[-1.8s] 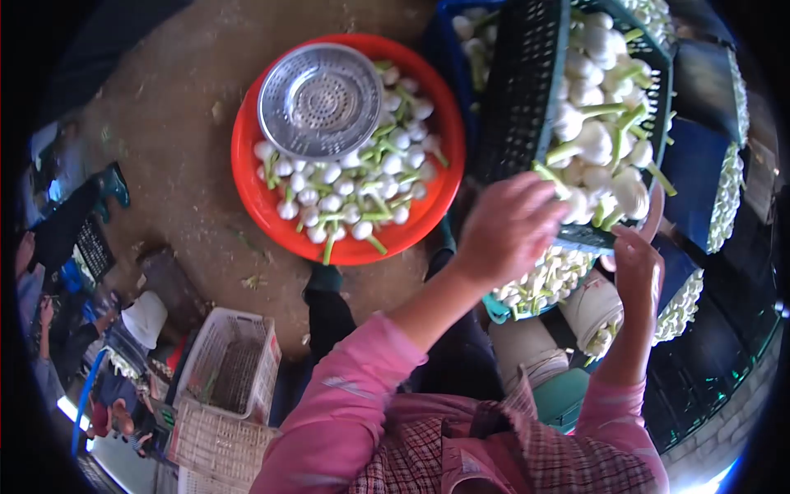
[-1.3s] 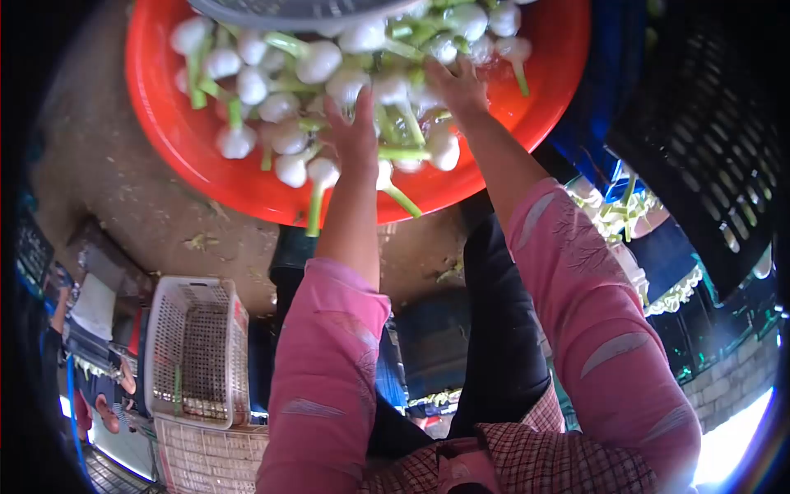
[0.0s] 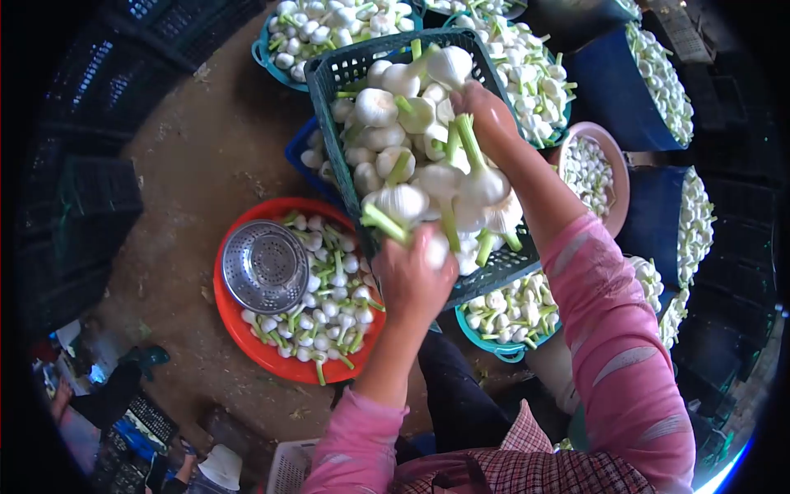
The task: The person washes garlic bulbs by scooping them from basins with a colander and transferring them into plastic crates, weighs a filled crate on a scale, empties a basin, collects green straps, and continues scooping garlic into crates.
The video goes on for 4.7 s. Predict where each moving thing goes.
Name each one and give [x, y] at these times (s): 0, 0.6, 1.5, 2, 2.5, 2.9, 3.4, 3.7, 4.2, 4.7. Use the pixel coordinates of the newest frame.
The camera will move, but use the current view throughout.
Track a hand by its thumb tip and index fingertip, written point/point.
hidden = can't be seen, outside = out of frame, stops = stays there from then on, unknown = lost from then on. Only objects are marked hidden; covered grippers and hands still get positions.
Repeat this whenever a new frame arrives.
dark green plastic crate: [426, 167] [426, 167] [421, 168] [423, 176] [371, 389] outside outside outside [224, 462] [229, 466]
garlic bulb with green stalk: [426, 247] [373, 111] [357, 118] [358, 130] outside outside outside outside [214, 457] [215, 455]
left hand: [446, 256]/[433, 229] [402, 135]/[375, 99] [366, 30]/[362, 8] [389, 53]/[375, 45] [241, 479]/[233, 472] outside outside outside [242, 474]/[246, 471] [239, 473]/[242, 469]
right hand: [457, 104]/[466, 102] [508, 153]/[512, 143] [543, 277]/[544, 267] [498, 269]/[494, 275] [561, 437]/[550, 426] unknown

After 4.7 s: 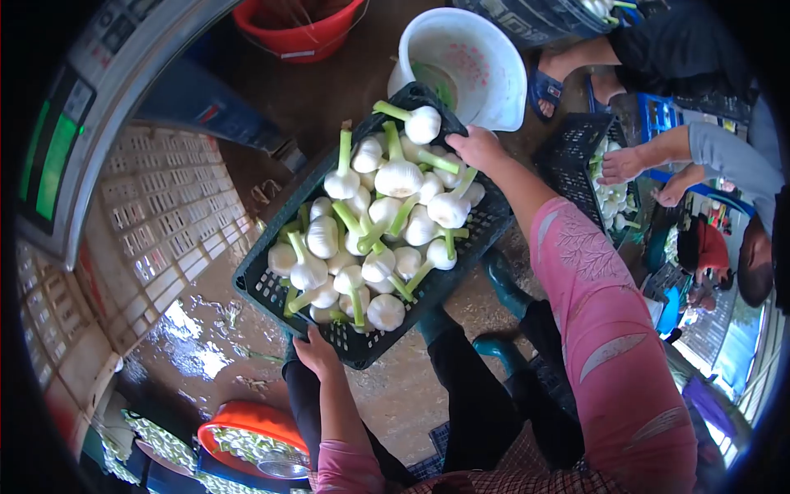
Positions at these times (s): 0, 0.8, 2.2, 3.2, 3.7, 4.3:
dark green plastic crate: [374, 228] [384, 223] [352, 244] stops
garlic bulb with green stalk: hidden hidden hidden [240, 431] [267, 483] hidden
left hand: [311, 326]/[305, 327] [312, 325]/[305, 325] outside [322, 471]/[323, 468] outside/[301, 484] outside
right hand: [451, 138]/[460, 140] [533, 114]/[517, 129] [339, 488]/[341, 485] [240, 436]/[236, 430] [262, 480]/[263, 477] outside

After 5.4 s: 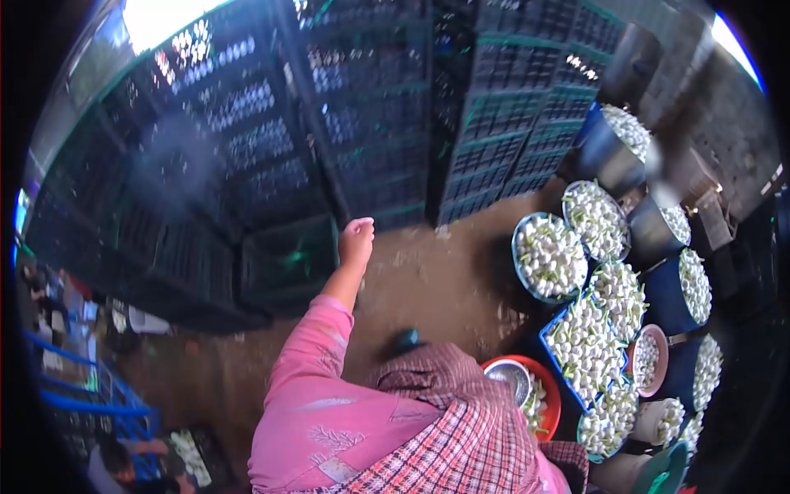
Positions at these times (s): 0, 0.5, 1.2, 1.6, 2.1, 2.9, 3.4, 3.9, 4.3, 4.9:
dark green plastic crate with green netting: [290, 262] [290, 262] [334, 255] [462, 315] [534, 368] [560, 418] [593, 364] [591, 356] stops
steel colander: [506, 380] [506, 380] [506, 380] [506, 380] [506, 380] [506, 380] [506, 380] [506, 380] [529, 377] [577, 366]
left hand: [371, 224]/[372, 222] [300, 276]/[301, 288] [324, 273]/[322, 273] [428, 321]/[431, 328] [522, 368]/[521, 374] [562, 447]/[561, 448] [597, 391]/[596, 391] [543, 421]/[535, 424] [527, 390]/[522, 390] [589, 393]/[586, 392]
right hand: [519, 408]/[513, 410] [480, 372]/[476, 376] [391, 458]/[390, 456] [413, 493]/[415, 491] outside outside outside [627, 441]/[625, 440] [600, 418]/[608, 413] [645, 386]/[642, 382]

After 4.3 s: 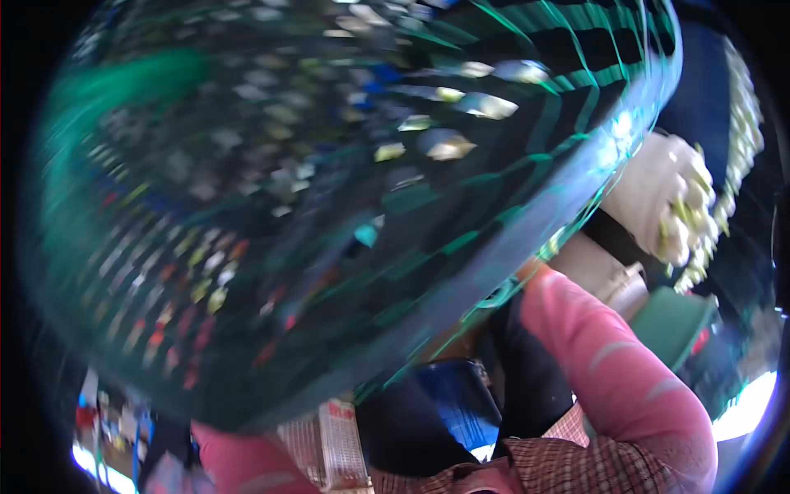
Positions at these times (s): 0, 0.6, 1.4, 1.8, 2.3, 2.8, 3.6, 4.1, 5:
steel colander: [80, 322] hidden [700, 77] [645, 42] [581, 12] [646, 46] hidden hidden outside

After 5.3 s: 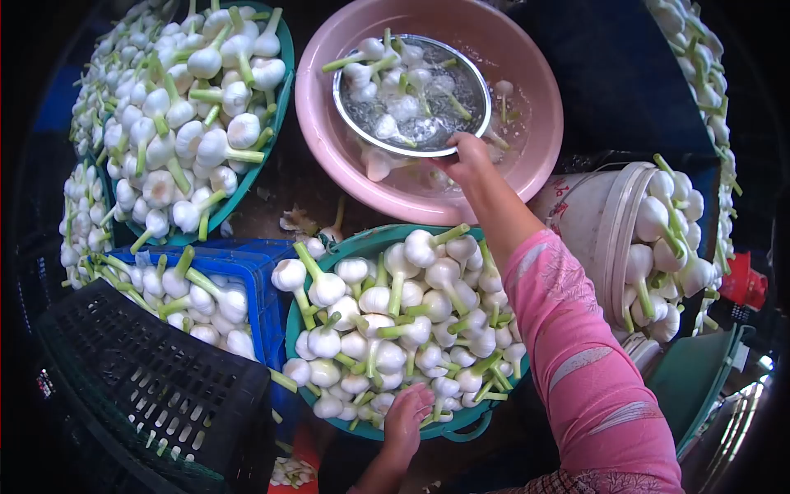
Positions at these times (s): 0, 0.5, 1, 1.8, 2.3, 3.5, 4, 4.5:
steel colander: [412, 95] outside hidden [516, 35] [400, 62] [436, 90] [95, 381] hidden
left hand: [413, 394]/[421, 386] [424, 405]/[433, 397] [366, 419]/[378, 409] [414, 401]/[424, 394] [410, 387]/[418, 382] [412, 388]/[423, 380] unknown
right hand: [446, 140]/[443, 133] [723, 155]/[684, 64] unknown

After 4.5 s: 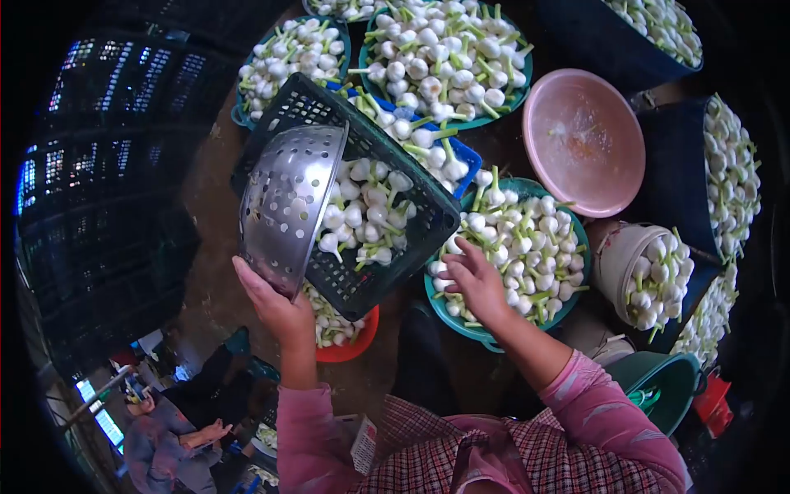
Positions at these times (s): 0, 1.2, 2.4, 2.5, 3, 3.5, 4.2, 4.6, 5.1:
dark green plastic crate with green netting: [352, 198] [352, 198] [329, 187] [347, 202] [339, 198] [345, 199] [340, 195] [338, 182] [351, 189]
steel colander: [291, 207] [602, 144] [316, 189] [330, 207] [344, 189] [339, 200] [360, 193] [366, 216] [366, 296]
pink plastic basin: [583, 142] [583, 142] [583, 142] [583, 142] [589, 144] [593, 139] [635, 111] [722, 147] hidden
left hand: [281, 275]/[246, 260] [516, 290]/[515, 291] [347, 301]/[346, 289] [344, 285]/[337, 274] [416, 266]/[408, 260] [411, 267]/[408, 261] [422, 267]/[414, 261] [424, 276]/[410, 266] [412, 368]/[408, 339]
right hand: [456, 263]/[458, 245] [618, 160]/[627, 164] [388, 201]/[363, 179] [390, 218]/[365, 193] [552, 171]/[559, 167] [575, 165]/[574, 160] [698, 179]/[697, 173] [757, 258]/[759, 254] unknown

